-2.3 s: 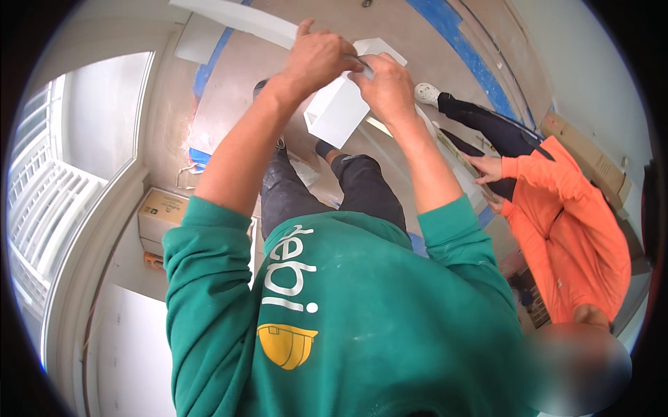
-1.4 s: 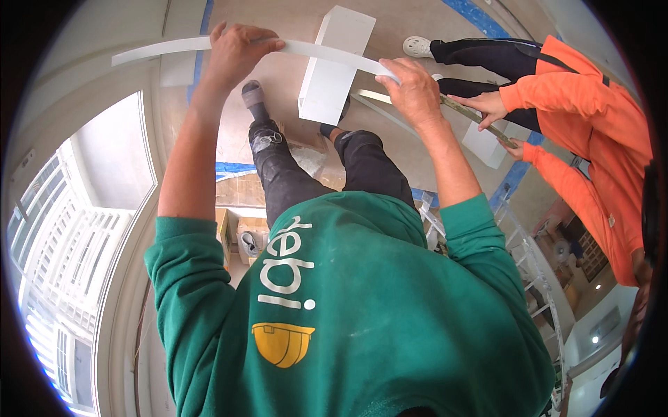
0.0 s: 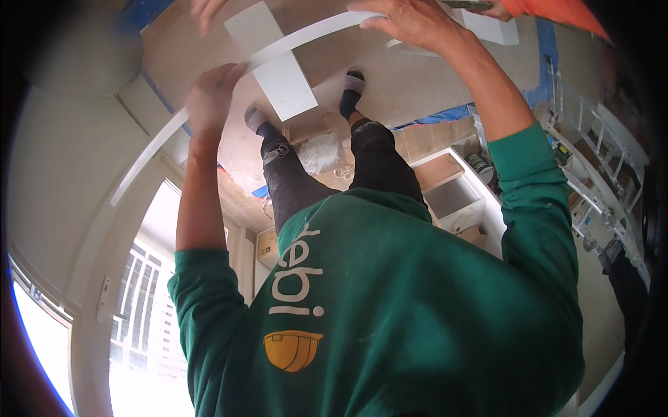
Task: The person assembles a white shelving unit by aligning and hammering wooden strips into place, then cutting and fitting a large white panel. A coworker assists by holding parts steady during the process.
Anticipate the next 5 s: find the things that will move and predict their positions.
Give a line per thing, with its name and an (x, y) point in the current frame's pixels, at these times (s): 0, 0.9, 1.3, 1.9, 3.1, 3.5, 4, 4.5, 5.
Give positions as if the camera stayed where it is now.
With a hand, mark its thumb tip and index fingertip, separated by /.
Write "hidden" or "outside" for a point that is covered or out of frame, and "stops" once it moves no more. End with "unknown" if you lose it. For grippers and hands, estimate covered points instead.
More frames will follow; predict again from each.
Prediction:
claw hammer with orange handle: hidden hidden hidden hidden (400, 319) (410, 347) (427, 229) (376, 79) (364, 67)
long white edge banding strip: (313, 31) (323, 27) (333, 24) (326, 25) outside outside (338, 23) (298, 36) (296, 40)
left hand: (243, 68)/(234, 66) (237, 66)/(237, 63) (300, 31)/(292, 28) (338, 17)/(328, 17) outside (328, 13)/(307, 10) (289, 42)/(276, 20) (197, 132)/(178, 121) (162, 145)/(151, 133)
right hand: (368, 25)/(357, 9) (366, 22)/(368, 18) (367, 17)/(364, 17) (346, 23)/(347, 20) (396, 313)/(392, 314) (403, 330)/(399, 331) (430, 214)/(426, 207) (356, 59)/(366, 50) (343, 55)/(353, 54)

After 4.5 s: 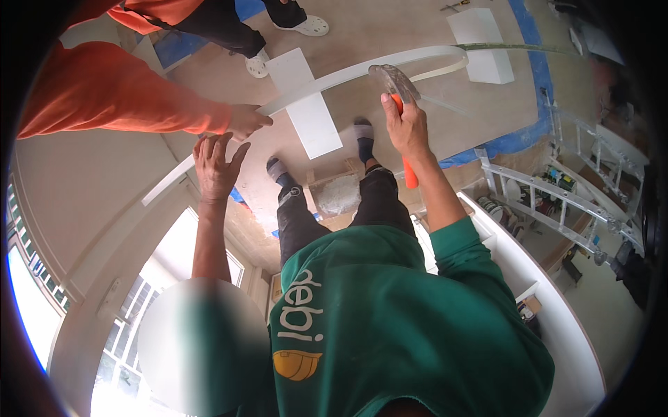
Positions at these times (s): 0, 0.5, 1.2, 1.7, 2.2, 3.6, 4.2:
claw hammer with orange handle: (400, 113) (390, 104) (362, 112) (333, 122) (293, 140) (184, 179) (160, 194)
long white edge banding strip: (339, 77) (333, 83) (304, 93) (280, 107) (251, 121) (208, 152) (203, 157)
left hand: (246, 148)/(233, 133) (206, 159)/(198, 146) (195, 167)/(187, 156) (184, 176)/(176, 168) (169, 188)/(161, 183) (164, 199)/(160, 188) (167, 198)/(164, 186)
right hand: (385, 96)/(391, 90) (373, 94)/(381, 95) (344, 106)/(355, 102) (313, 118)/(324, 115) (278, 138)/(281, 121) (180, 189)/(186, 175) (158, 203)/(161, 190)

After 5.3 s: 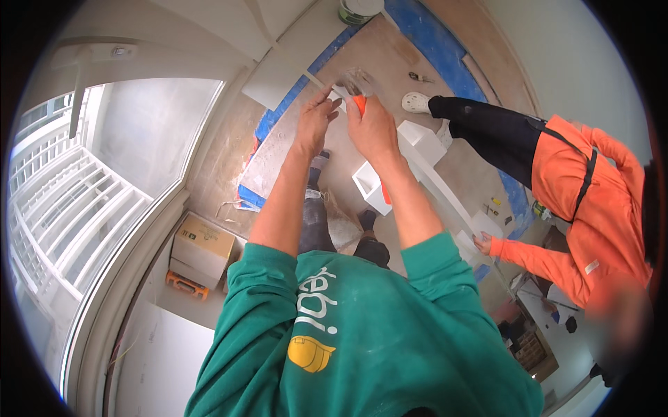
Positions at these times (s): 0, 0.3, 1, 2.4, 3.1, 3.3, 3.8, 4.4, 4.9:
claw hammer with orange handle: (361, 108) (358, 120) (364, 126) (416, 188) (446, 220) (450, 227) (463, 241) (454, 277) (371, 363)
long white edge banding strip: (415, 162) (414, 157) (414, 159) (438, 186) (456, 211) (461, 218) (470, 229) (465, 222) (483, 211)
left hand: (330, 101)/(333, 84) (326, 93)/(330, 85) (327, 86)/(324, 85) (389, 137)/(385, 132) (425, 172)/(420, 167) (434, 182)/(429, 177) (451, 200)/(447, 194) (455, 203)/(454, 194) (461, 195)/(471, 188)
right hand: (349, 101)/(362, 104) (350, 117)/(362, 123) (355, 125)/(365, 131) (412, 186)/(417, 188) (446, 216)/(442, 218) (450, 223)/(450, 224) (466, 238)/(460, 242) (458, 274)/(452, 276) (370, 361)/(370, 363)

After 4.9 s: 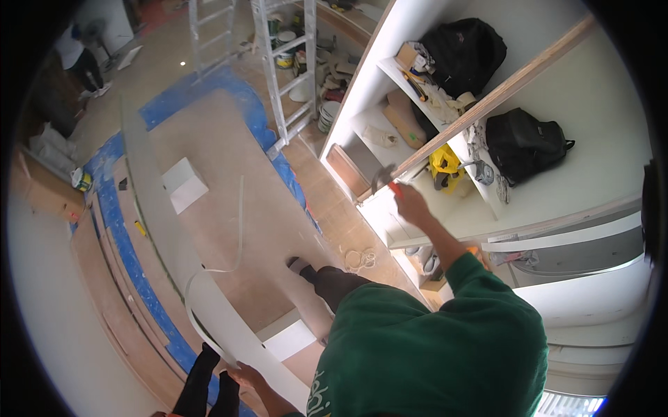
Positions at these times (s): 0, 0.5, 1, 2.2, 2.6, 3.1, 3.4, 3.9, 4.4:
claw hammer with orange handle: (396, 190) (412, 170) (371, 205) (399, 141) hidden hidden hidden hidden hidden
long white edge banding strip: (194, 323) (198, 329) (207, 338) (200, 357) (214, 336) (216, 340) (210, 333) (209, 328) (209, 327)
left hand: (237, 363)/(225, 365) (239, 368)/(228, 368) (243, 367)/(232, 368) (229, 371)/(221, 379) (233, 355)/(226, 361) (235, 354)/(229, 359) (234, 355)/(226, 359) (234, 355)/(227, 357) (239, 343)/(224, 356)
right hand: (396, 198)/(397, 187) (404, 174)/(405, 171) (371, 214)/(376, 218) (395, 161)/(395, 159) (219, 268)/(206, 268) (202, 319)/(199, 320) (191, 306)/(187, 309) (192, 301)/(189, 303) (192, 302)/(191, 304)

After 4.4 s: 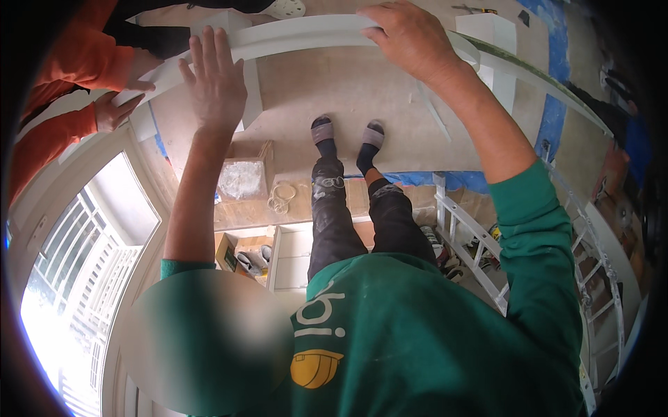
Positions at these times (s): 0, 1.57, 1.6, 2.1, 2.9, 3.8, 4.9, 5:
long white edge banding strip: (301, 27) (408, 29) (407, 28) (403, 25) (402, 28) (396, 30) (482, 43) (478, 43)
left hand: (242, 61)/(226, 28) (330, 63)/(337, 15) (329, 62)/(337, 14) (330, 64)/(338, 17) (339, 68)/(345, 18) (419, 64)/(434, 30) (418, 35)/(432, 28) (415, 35)/(429, 26)
right hand: (372, 29)/(369, 22) (471, 50)/(470, 38) (471, 49)/(470, 37) (467, 46)/(464, 33) (467, 49)/(465, 35) (450, 45)/(451, 41) (525, 72)/(526, 63) (520, 70)/(520, 57)

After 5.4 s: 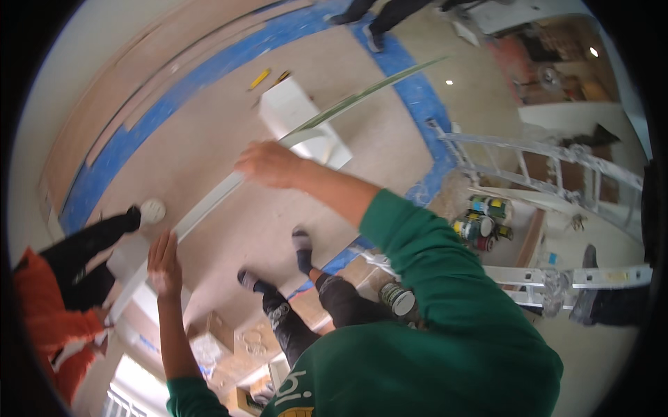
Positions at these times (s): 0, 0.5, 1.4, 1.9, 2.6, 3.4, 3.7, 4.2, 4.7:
long white edge banding strip: (209, 200) (209, 201) (196, 217) (200, 215) (236, 178) (241, 177) (245, 175) (249, 177) (295, 139)
left hand: (171, 248)/(171, 235) (172, 248)/(173, 234) (244, 197)/(232, 175) (239, 201)/(226, 176) (236, 207)/(225, 181) (238, 210)/(228, 181) (243, 208)/(233, 179) (293, 175)/(290, 141) (284, 175)/(280, 145)
right hand: (246, 179)/(248, 175) (251, 175)/(251, 171) (243, 179)/(243, 176) (237, 180)/(242, 177) (301, 145)/(295, 137) (302, 144)/(295, 135) (301, 143)/(304, 139) (300, 146)/(298, 139) (353, 110)/(343, 101)

